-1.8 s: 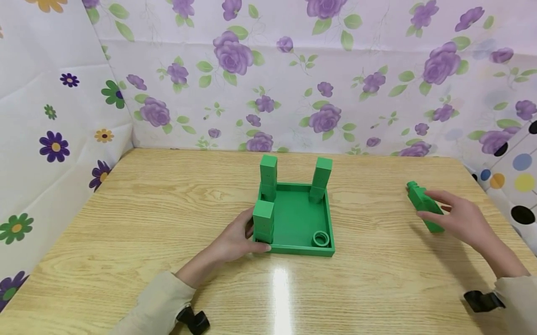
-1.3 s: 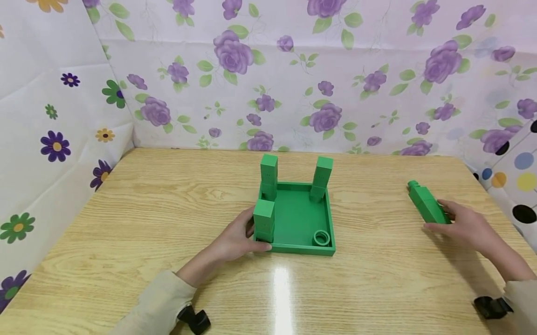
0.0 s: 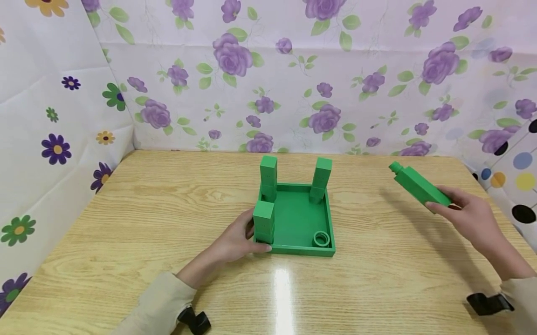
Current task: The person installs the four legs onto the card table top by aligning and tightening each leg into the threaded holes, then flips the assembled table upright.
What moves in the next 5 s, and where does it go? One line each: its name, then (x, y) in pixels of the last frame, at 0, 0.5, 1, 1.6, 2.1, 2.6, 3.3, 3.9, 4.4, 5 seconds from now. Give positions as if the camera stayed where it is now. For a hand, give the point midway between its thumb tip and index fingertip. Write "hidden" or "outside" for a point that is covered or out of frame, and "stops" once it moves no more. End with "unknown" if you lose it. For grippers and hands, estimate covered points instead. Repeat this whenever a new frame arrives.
green table leg: (420, 187) (410, 188) (391, 187) (351, 202) (331, 216) (328, 222) stops
right hand: (424, 194) (421, 183) (400, 172) (349, 184) (324, 198) (319, 206) (322, 207) (320, 210) (320, 212) (322, 217)

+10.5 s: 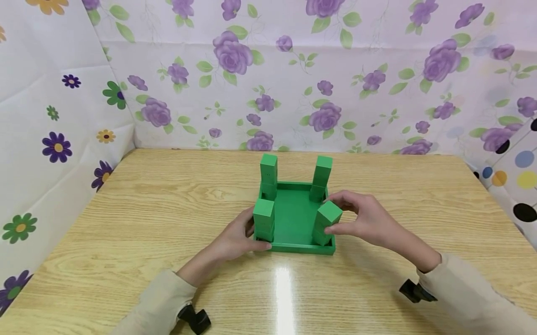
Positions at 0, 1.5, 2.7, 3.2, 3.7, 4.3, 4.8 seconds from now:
right hand: (320, 216) (320, 213) (320, 220) (318, 214) (328, 207) (326, 213) (326, 215)

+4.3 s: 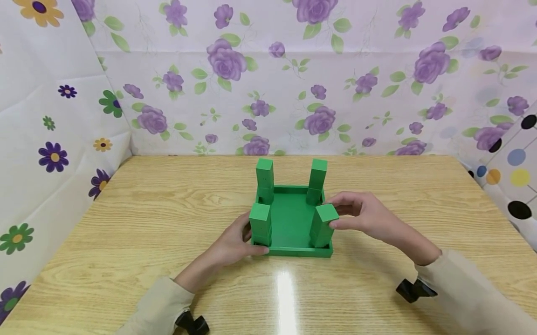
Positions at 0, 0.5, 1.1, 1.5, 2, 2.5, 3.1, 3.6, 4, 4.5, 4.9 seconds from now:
green table leg: (323, 225) (324, 226) (323, 226) (324, 226) (323, 226) (324, 226) (323, 226) (323, 226) (323, 225) (323, 219) (322, 186)
green square table top with legs: (291, 221) (291, 221) (291, 221) (291, 221) (291, 221) (291, 221) (291, 221) (291, 221) (291, 221) (291, 220) (290, 208)
right hand: (321, 215) (322, 217) (318, 216) (316, 218) (315, 220) (316, 220) (326, 222) (315, 233) (313, 235) (314, 233) (321, 208)

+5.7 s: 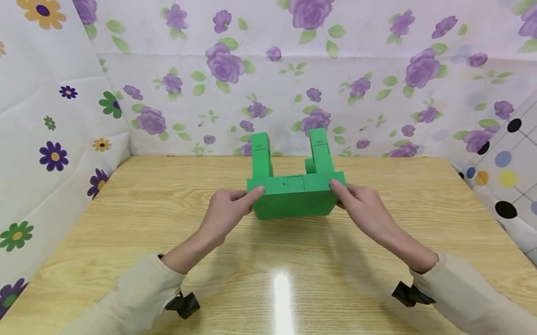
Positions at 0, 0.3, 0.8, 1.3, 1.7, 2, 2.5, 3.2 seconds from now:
green square table top with legs: (294, 195) (296, 201) (297, 200) (296, 199) (296, 199) (296, 199) (297, 198) (299, 173)
left hand: (261, 193) (255, 193) (253, 190) (252, 176) (252, 193) (254, 196) (256, 194) (252, 161)
right hand: (328, 186) (327, 187) (324, 187) (328, 188) (330, 194) (329, 193) (329, 193) (340, 160)

